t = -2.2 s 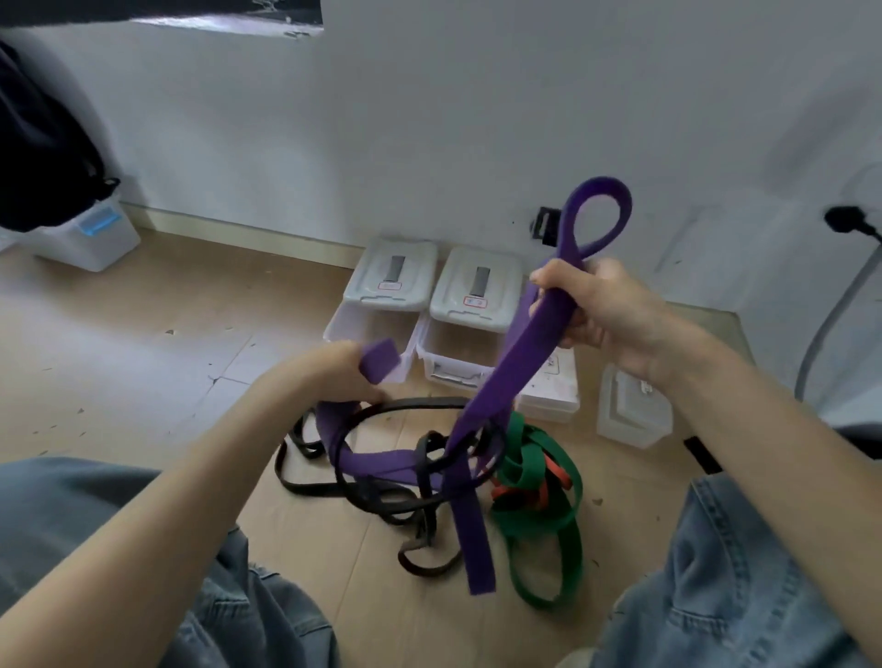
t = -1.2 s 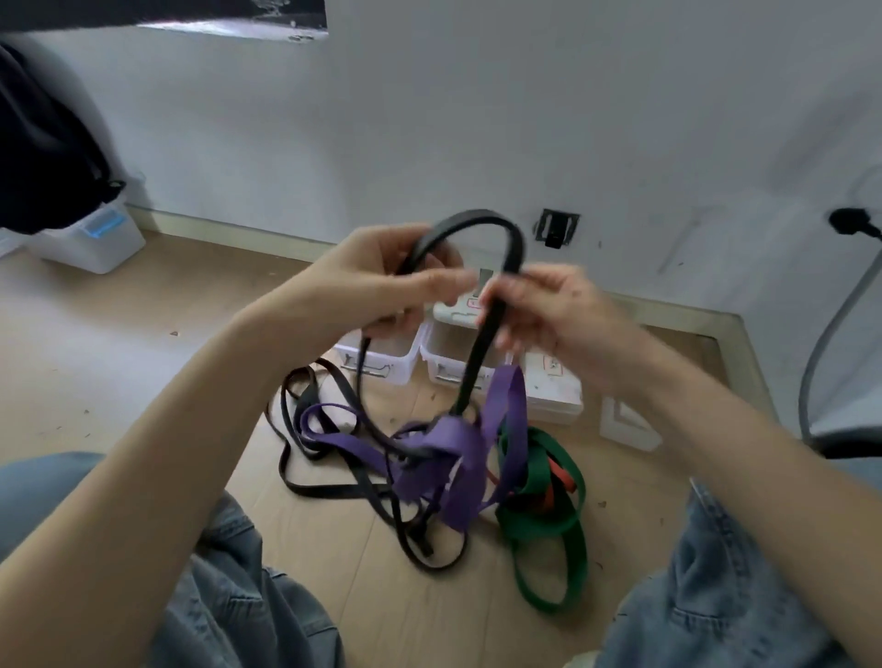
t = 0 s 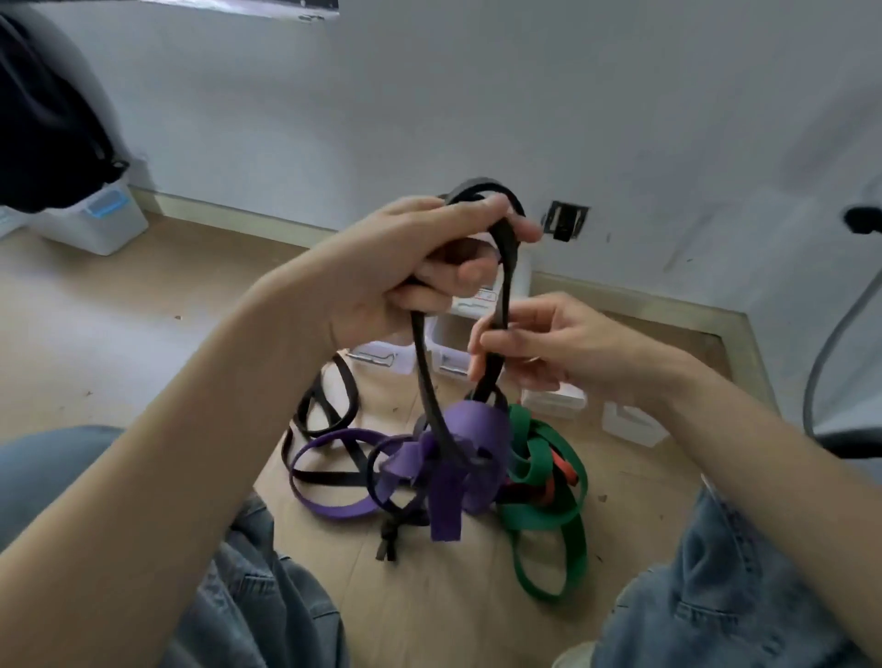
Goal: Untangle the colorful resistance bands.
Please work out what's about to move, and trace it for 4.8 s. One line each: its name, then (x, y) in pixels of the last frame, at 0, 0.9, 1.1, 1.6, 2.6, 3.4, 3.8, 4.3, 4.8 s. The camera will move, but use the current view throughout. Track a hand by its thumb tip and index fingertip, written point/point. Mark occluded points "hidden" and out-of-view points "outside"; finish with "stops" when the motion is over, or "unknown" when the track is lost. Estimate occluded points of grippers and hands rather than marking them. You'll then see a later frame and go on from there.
purple resistance band: (444, 461) (454, 470) (428, 473) (455, 438) (425, 415) (434, 443) (428, 485) (446, 508) (463, 511)
thin knotted black resistance band: (448, 358) (495, 353) (445, 342) (454, 328) (407, 388) (446, 379) (478, 334) (447, 389) (497, 358)
left hand: (507, 208)/(532, 244) (502, 351)/(507, 355) (484, 250)/(493, 273) (435, 334)/(409, 358) (454, 296)/(437, 297) (483, 269)/(471, 271) (457, 298)/(462, 305) (486, 275)/(497, 281) (481, 426)/(477, 434)
right hand: (482, 336)/(466, 346) (568, 231)/(548, 223) (473, 382)/(459, 376) (510, 301)/(486, 300) (465, 341)/(453, 339) (495, 362)/(480, 304) (581, 186)/(568, 223) (453, 368)/(463, 266) (564, 235)/(568, 225)

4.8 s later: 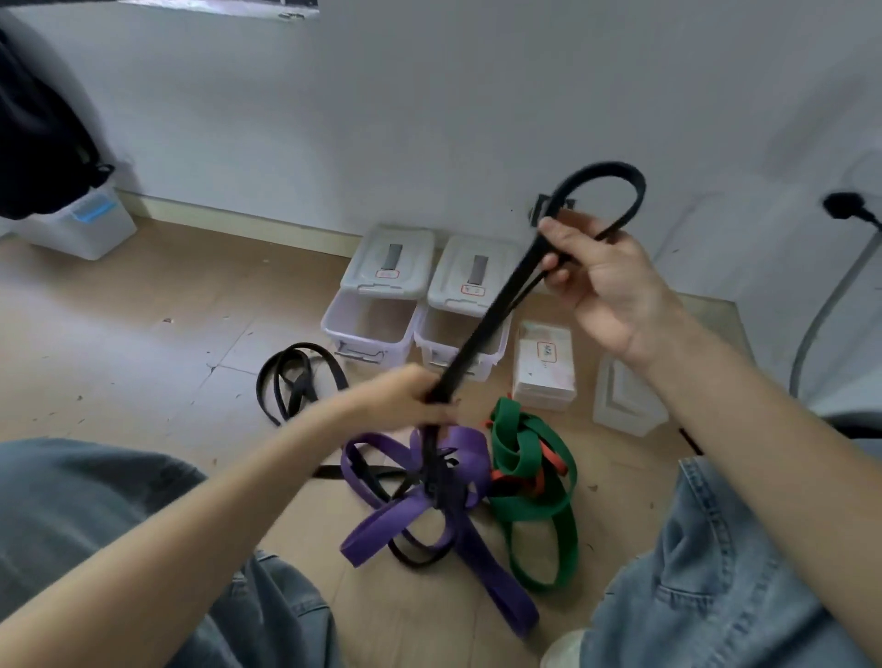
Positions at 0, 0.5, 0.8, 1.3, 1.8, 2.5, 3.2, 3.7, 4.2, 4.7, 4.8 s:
purple resistance band: (444, 503) (421, 495) (453, 496) (428, 462) (432, 460) (477, 466) (403, 448) (406, 397) (423, 423) (415, 484) (413, 484)
thin knotted black resistance band: (475, 351) (455, 351) (493, 332) (450, 272) (436, 310) (505, 309) (487, 332) (431, 320) (495, 325) (478, 337) (456, 322)
left hand: (463, 419)/(459, 427) (460, 265)/(473, 269) (502, 361)/(485, 360) (410, 179)/(445, 245) (390, 158)/(429, 230) (467, 338)/(472, 311) (384, 289)/(397, 288) (382, 209)/(402, 222) (400, 243)/(437, 224) (447, 402)/(455, 329) (476, 399)/(481, 342)
right hand: (537, 226)/(541, 216) (451, 312)/(443, 336) (531, 220)/(516, 248) (518, 228)/(504, 271) (445, 323)/(424, 327) (499, 235)/(508, 242) (530, 278)/(526, 301) (478, 332)/(476, 293) (520, 230)/(491, 244) (500, 246)/(501, 264) (511, 209)/(508, 224)

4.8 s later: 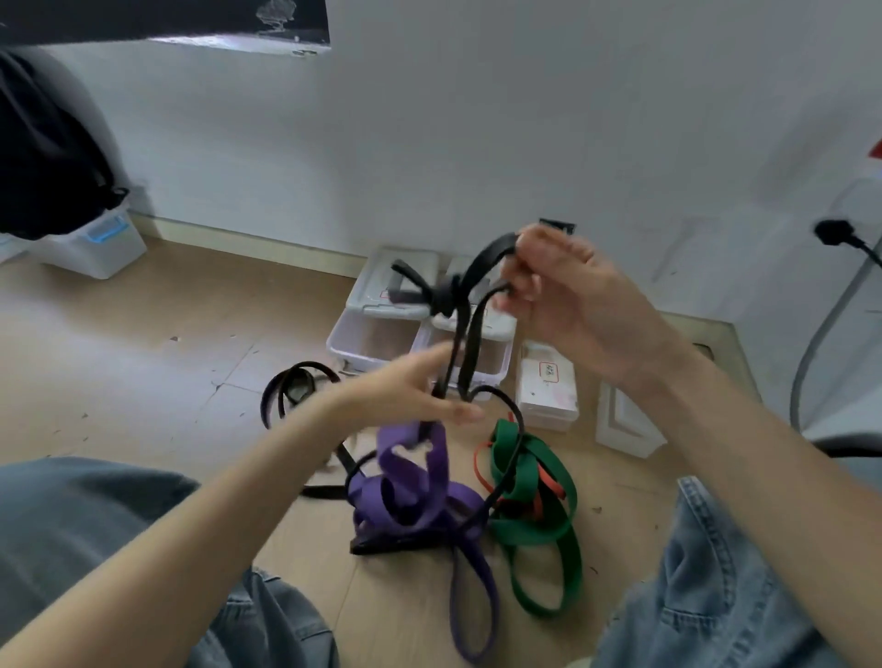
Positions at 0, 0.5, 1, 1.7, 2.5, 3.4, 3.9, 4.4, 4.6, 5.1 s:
purple resistance band: (420, 503) (441, 473) (444, 518) (443, 511) (454, 444) (407, 429) (394, 435) (426, 419) (464, 395) (474, 351)
thin knotted black resistance band: (466, 344) (455, 303) (496, 362) (515, 325) (508, 311) (490, 381) (445, 465) (455, 518) (422, 470) (439, 484)
left hand: (482, 418)/(486, 362) (462, 198)/(470, 222) (499, 377)/(490, 395) (479, 416)/(467, 434) (488, 391)/(486, 347) (486, 310)/(456, 319) (438, 246)/(411, 268) (413, 223)/(418, 249) (475, 312)/(452, 324) (395, 278)/(393, 265)
right hand: (518, 239)/(515, 254) (446, 388)/(419, 346) (556, 209)/(538, 227) (554, 223)/(533, 259) (506, 271)/(507, 280) (484, 341)/(481, 330) (434, 436)/(412, 403) (395, 427)/(414, 401) (462, 328)/(470, 317) (524, 272)/(518, 273)

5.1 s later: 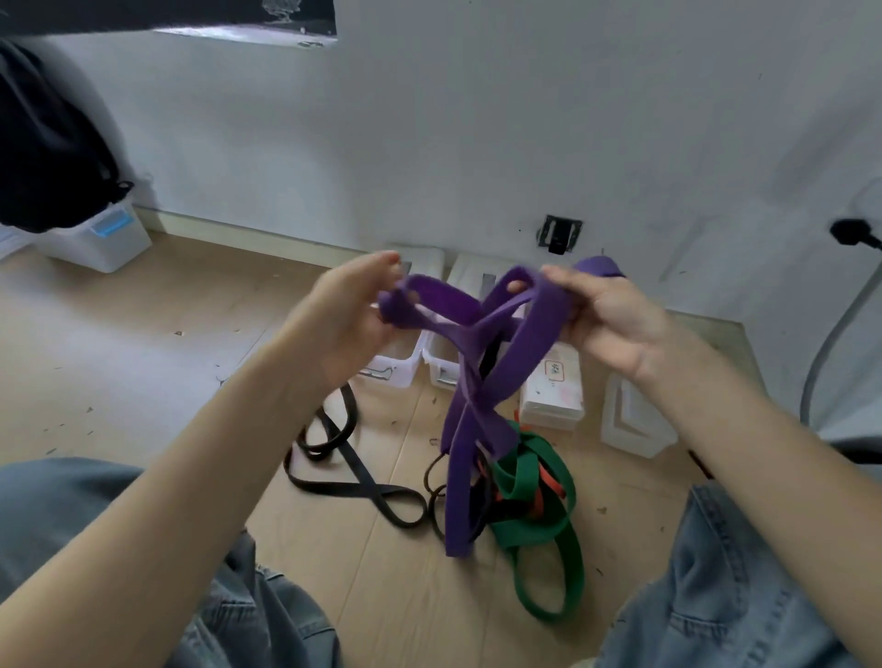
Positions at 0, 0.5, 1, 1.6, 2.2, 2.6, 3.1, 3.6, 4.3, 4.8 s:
purple resistance band: (482, 351) (501, 368) (469, 362) (469, 370) (427, 336) (452, 386) (491, 303) (458, 364) (497, 424) (429, 362)
thin knotted black resistance band: (448, 489) (443, 492) (443, 506) (413, 537) stops
left hand: (403, 276)/(401, 263) (516, 388)/(504, 334) (463, 332)/(441, 302) (487, 313)/(486, 316) (431, 209)/(451, 215) (433, 266)/(441, 257) (495, 435)/(514, 391) (487, 228)/(487, 243) (509, 388)/(497, 328) (442, 277)/(437, 263)
right hand: (534, 271)/(529, 271) (537, 243)/(505, 249) (500, 327)/(490, 326) (575, 212)/(524, 233) (507, 324)/(457, 319) (506, 312)/(495, 294) (516, 230)/(486, 212) (440, 368)/(432, 355) (507, 268)/(486, 266) (541, 292)/(534, 353)

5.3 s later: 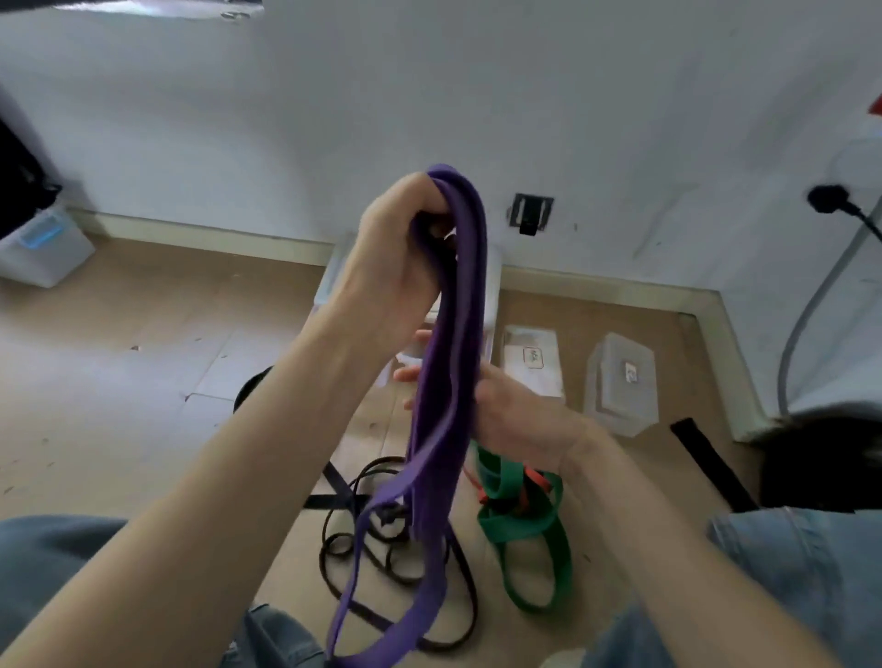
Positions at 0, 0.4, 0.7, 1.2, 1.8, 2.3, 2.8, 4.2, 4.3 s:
purple resistance band: (444, 386) (526, 388) (637, 458) (627, 519) (638, 509) (650, 532) stops
thin knotted black resistance band: (393, 551) (393, 551) (436, 555) (431, 543) (450, 549) (436, 546) (398, 527) (169, 464) (162, 464)
wide black resistance band: (324, 482) (324, 482) (324, 482) (324, 482) (324, 482) (324, 482) (324, 482) (230, 427) (230, 428)
left hand: (447, 202)/(439, 208) (417, 279)/(420, 281) (560, 489)/(607, 452) (615, 524)/(609, 526) (610, 589)/(605, 585) (488, 532)/(473, 536) (369, 519)/(370, 535) (234, 462)/(219, 433) (229, 462)/(213, 435)
right hand: (425, 395)/(406, 356) (524, 428)/(540, 401) (701, 378)/(706, 378) (631, 454)/(659, 455) (628, 535)/(625, 501) (495, 488)/(484, 492) (390, 525)/(429, 479) (261, 507)/(262, 475) (277, 500)/(275, 467)

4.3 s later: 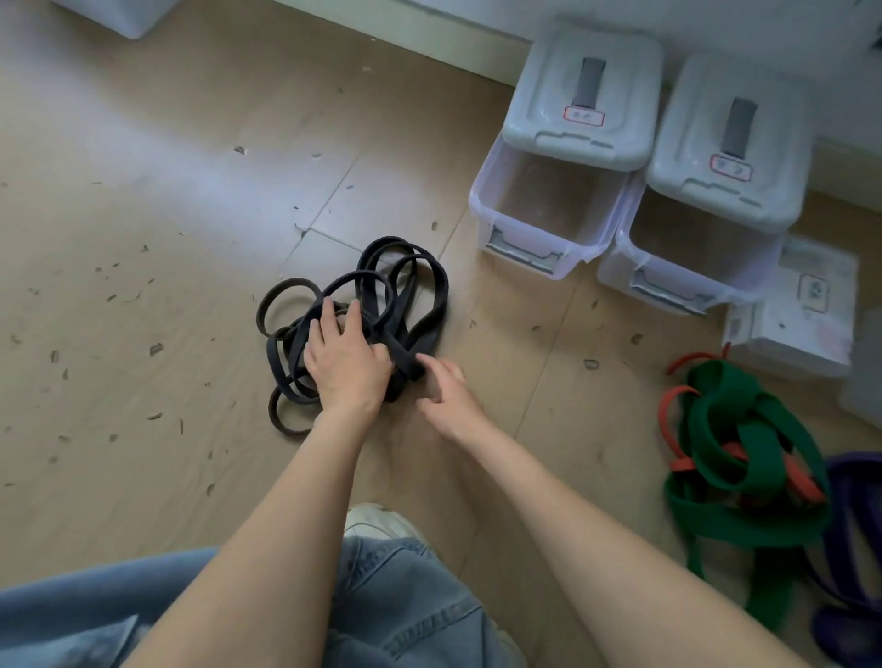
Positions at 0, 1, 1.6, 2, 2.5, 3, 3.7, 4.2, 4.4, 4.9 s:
thin knotted black resistance band: (314, 347) (399, 466) stops
tangled green and red resistance bands: (744, 461) (830, 482) outside outside outside outside outside outside outside outside
left hand: (370, 341)/(348, 298) outside/(819, 359) outside outside unknown
right hand: (419, 399)/(415, 355) outside outside unknown

